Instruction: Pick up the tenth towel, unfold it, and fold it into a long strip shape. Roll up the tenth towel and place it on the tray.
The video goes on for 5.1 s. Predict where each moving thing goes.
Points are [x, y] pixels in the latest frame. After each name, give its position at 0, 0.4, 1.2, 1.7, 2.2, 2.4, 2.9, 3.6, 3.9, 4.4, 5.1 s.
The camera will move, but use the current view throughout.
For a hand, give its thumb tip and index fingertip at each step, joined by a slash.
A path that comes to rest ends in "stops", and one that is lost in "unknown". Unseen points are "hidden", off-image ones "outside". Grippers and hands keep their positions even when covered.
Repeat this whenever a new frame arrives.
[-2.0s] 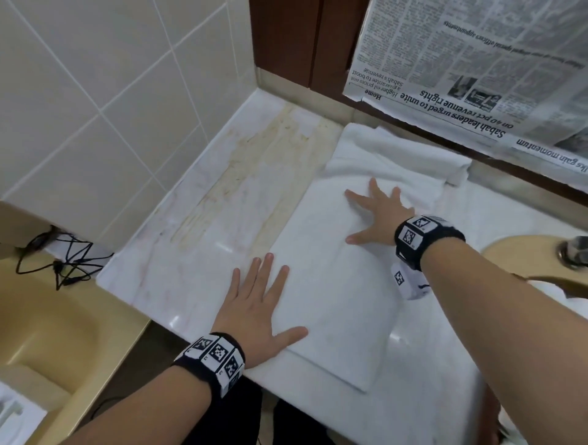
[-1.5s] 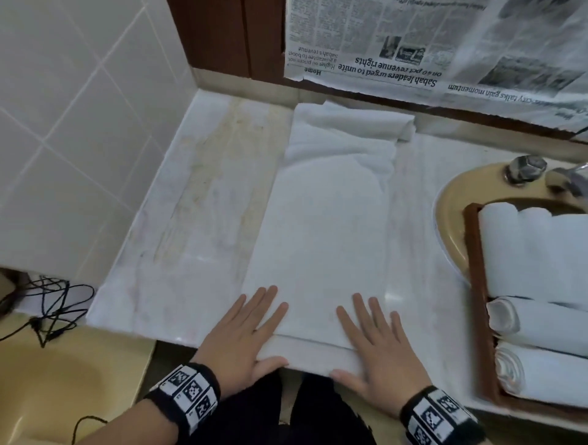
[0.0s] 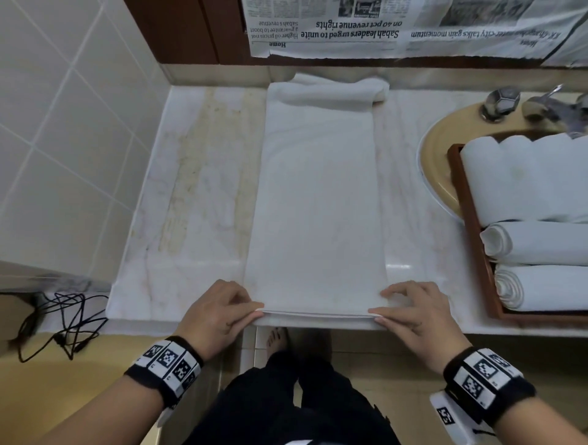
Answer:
white towel: [318, 200] [319, 196] [318, 196] [317, 195] [318, 191] [317, 191] [318, 188] [318, 188] [319, 184] [321, 181] [319, 180]
left hand: [260, 311]/[260, 307] [262, 298]/[254, 300] [243, 326]/[273, 296] [271, 308]/[271, 292] [269, 294]/[267, 292] [271, 288]/[266, 290] [271, 281]/[264, 283] [263, 286]/[264, 275] [266, 275]/[262, 273] [270, 262]/[267, 262] [267, 271]/[264, 258]
right hand: [381, 318]/[369, 312] [374, 308]/[378, 307] [383, 320]/[355, 303] [366, 316]/[357, 304] [367, 299]/[355, 297] [366, 292]/[353, 289] [368, 289]/[365, 286] [377, 297]/[366, 285] [376, 289]/[365, 281] [375, 276]/[370, 274] [377, 284]/[369, 268]

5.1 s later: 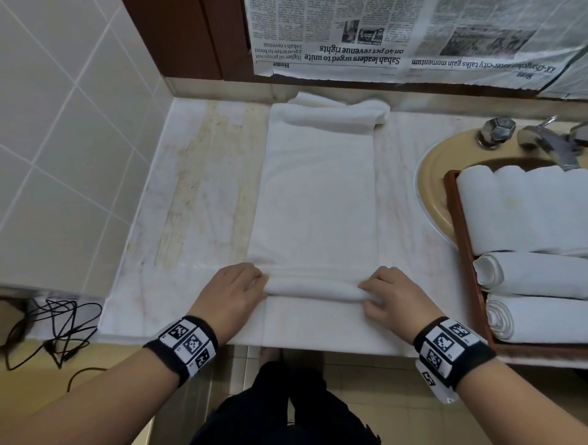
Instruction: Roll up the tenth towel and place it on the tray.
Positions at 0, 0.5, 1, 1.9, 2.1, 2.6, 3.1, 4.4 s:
white towel: [317, 202] [318, 198] [317, 197] [319, 194] [319, 195] [318, 197] [317, 195] [317, 190]
left hand: [261, 291]/[260, 278] [264, 267]/[259, 271] [261, 268]/[266, 266] [264, 278]/[284, 254] [267, 277]/[285, 258] [281, 272]/[288, 261] [280, 261]/[278, 257] [276, 269]/[278, 247]
right hand: [371, 308]/[363, 292] [369, 289]/[365, 282] [365, 276]/[369, 279] [362, 296]/[357, 277] [363, 296]/[359, 278] [361, 288]/[357, 274] [363, 277]/[361, 268] [364, 279]/[358, 256]

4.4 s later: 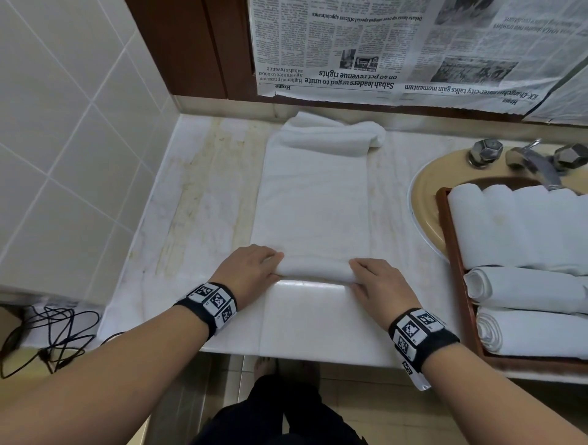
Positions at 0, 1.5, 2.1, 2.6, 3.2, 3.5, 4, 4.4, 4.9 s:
white towel: [315, 204] [316, 199] [317, 198] [315, 202] [314, 201] [314, 198] [315, 199] [312, 216] [308, 216]
left hand: [274, 279]/[277, 258] [271, 267]/[267, 249] [271, 257]/[268, 246] [266, 250]/[265, 244] [265, 247]/[263, 248] [267, 263]/[261, 246] [266, 259]/[260, 245] [260, 272]/[260, 262] [260, 258]/[245, 262]
right hand: [360, 290]/[354, 268] [362, 290]/[363, 260] [357, 268]/[358, 259] [360, 270]/[367, 262] [362, 260]/[360, 251] [354, 277]/[359, 253] [353, 266]/[358, 241] [354, 286]/[352, 273] [355, 273]/[367, 263]

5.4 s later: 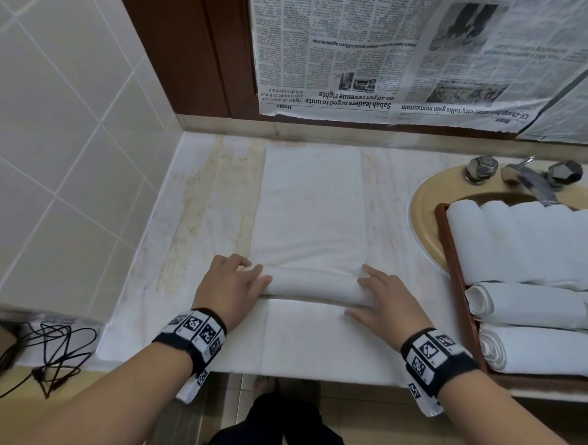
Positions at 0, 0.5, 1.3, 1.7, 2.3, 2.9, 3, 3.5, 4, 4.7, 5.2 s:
white towel: [311, 231] [310, 230] [310, 224] [310, 221] [311, 221] [310, 219] [310, 218] [310, 215] [310, 215] [307, 247] [308, 240]
left hand: [266, 275]/[260, 272] [268, 292]/[260, 270] [260, 252]/[242, 270] [266, 242]/[254, 241] [269, 269]/[258, 249] [261, 242]/[256, 240] [260, 236]/[250, 248] [264, 227]/[251, 233] [271, 249]/[260, 225] [256, 264]/[246, 273] [260, 244]/[235, 264]
right hand: [351, 306]/[358, 284] [358, 305]/[359, 275] [359, 265]/[369, 268] [363, 260]/[360, 259] [352, 279]/[356, 251] [353, 259]/[354, 252] [355, 253]/[356, 252] [356, 238]/[362, 232] [355, 260]/[358, 231] [358, 294]/[356, 271] [356, 256]/[365, 261]

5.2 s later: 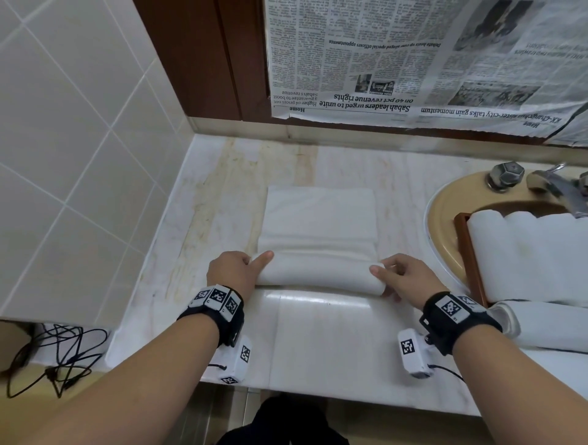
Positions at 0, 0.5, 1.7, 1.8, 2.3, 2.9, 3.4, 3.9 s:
white towel: [320, 250] [319, 249] [323, 245] [323, 244] [324, 242] [324, 255] [325, 265] [325, 256]
left hand: [270, 252]/[245, 273] [274, 271]/[260, 250] [267, 246]/[245, 271] [269, 241]/[244, 264] [272, 232]/[266, 230] [277, 276]/[271, 248] [270, 262]/[251, 289] [274, 242]/[262, 252]
right hand: [371, 268]/[379, 272] [363, 294]/[372, 270] [369, 261]/[376, 269] [370, 254]/[377, 260] [370, 260]/[375, 249] [376, 286]/[378, 259] [378, 270]/[392, 289] [378, 242]/[385, 246]

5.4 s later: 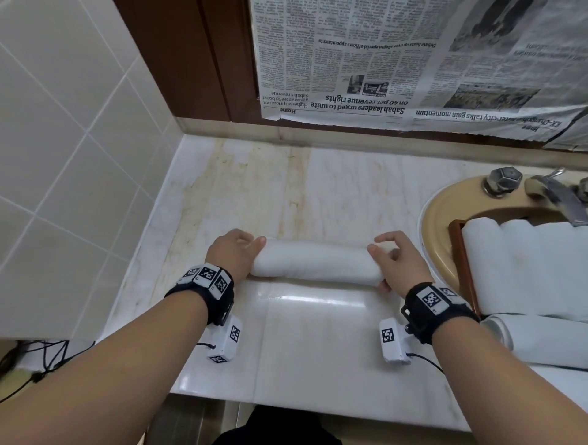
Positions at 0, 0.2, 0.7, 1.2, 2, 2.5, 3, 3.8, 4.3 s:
white towel: [316, 261] [316, 262] [310, 261] [311, 250] [317, 276] [457, 260] outside outside outside
left hand: [262, 238]/[250, 252] [264, 237]/[259, 244] [276, 276]/[268, 241] [273, 261]/[261, 247] [308, 215]/[298, 244] [461, 157]/[453, 152] outside outside outside
right hand: [370, 245]/[375, 248] [371, 250]/[368, 255] [339, 290]/[365, 252] [353, 279]/[352, 240] [315, 337]/[340, 313] [433, 354]/[465, 293] outside outside outside

